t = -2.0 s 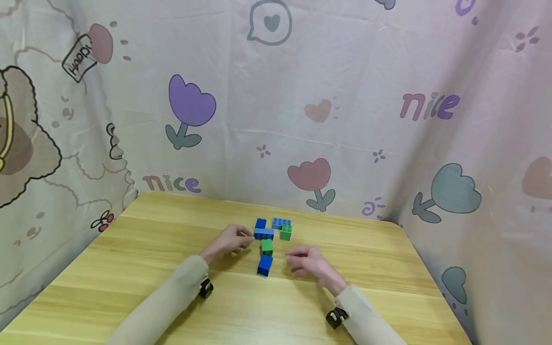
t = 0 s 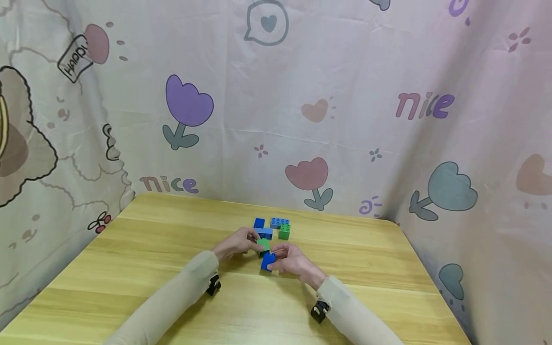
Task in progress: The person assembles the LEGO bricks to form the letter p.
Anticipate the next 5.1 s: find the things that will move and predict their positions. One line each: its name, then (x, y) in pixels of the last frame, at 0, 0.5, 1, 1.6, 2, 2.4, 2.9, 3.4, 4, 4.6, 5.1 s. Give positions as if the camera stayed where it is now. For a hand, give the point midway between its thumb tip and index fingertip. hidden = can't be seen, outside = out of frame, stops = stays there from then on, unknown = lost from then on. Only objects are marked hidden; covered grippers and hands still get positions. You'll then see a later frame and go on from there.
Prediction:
green square brick: (264, 246) (261, 245) (256, 243) (255, 237) (260, 240) (265, 247) (266, 251) stops

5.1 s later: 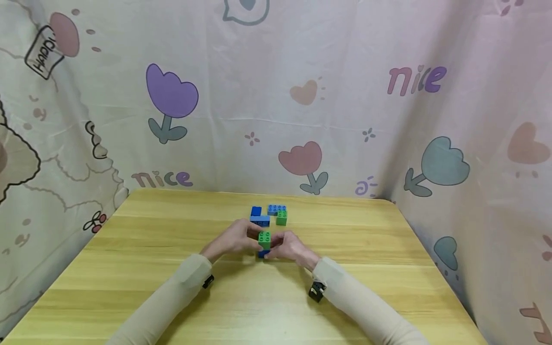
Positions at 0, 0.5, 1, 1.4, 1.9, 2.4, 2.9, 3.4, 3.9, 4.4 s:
left hand: (259, 245) (259, 246) (259, 247) (259, 248) (256, 246) (247, 228) (243, 219) (245, 219) stops

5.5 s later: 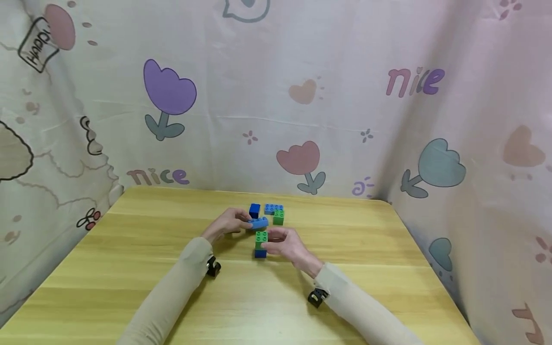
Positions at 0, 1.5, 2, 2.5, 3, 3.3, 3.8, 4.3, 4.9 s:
light blue long brick: (258, 224) (267, 223) (267, 228) (268, 231) stops
left hand: (246, 225) (255, 224) (256, 230) (256, 234) stops

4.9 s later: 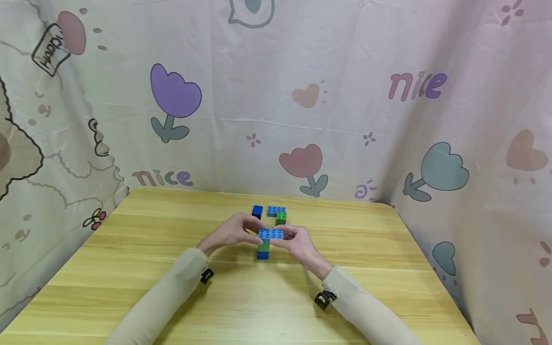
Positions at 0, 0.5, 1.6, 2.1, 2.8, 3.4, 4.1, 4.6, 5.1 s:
left hand: (259, 238) (259, 224) (248, 208) (248, 207) (251, 212) (251, 214) stops

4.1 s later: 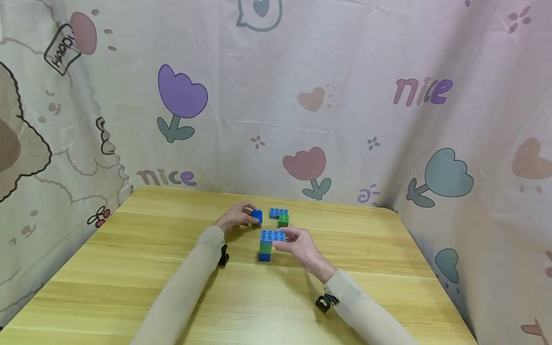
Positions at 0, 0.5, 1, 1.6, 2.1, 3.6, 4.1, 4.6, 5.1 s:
dark blue square brick: (257, 218) (257, 218) (257, 216) (260, 216) (264, 219) (267, 229) stops
left hand: (251, 217) (252, 219) (252, 217) (255, 218) (259, 220) (263, 232) stops

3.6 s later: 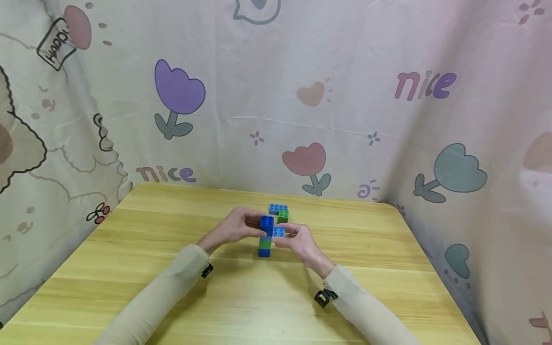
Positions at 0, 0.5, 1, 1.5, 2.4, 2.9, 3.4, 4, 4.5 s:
right hand: (268, 235) (267, 235) (267, 236) (268, 237) (282, 223) (282, 217) (277, 220) (277, 223) (284, 217)

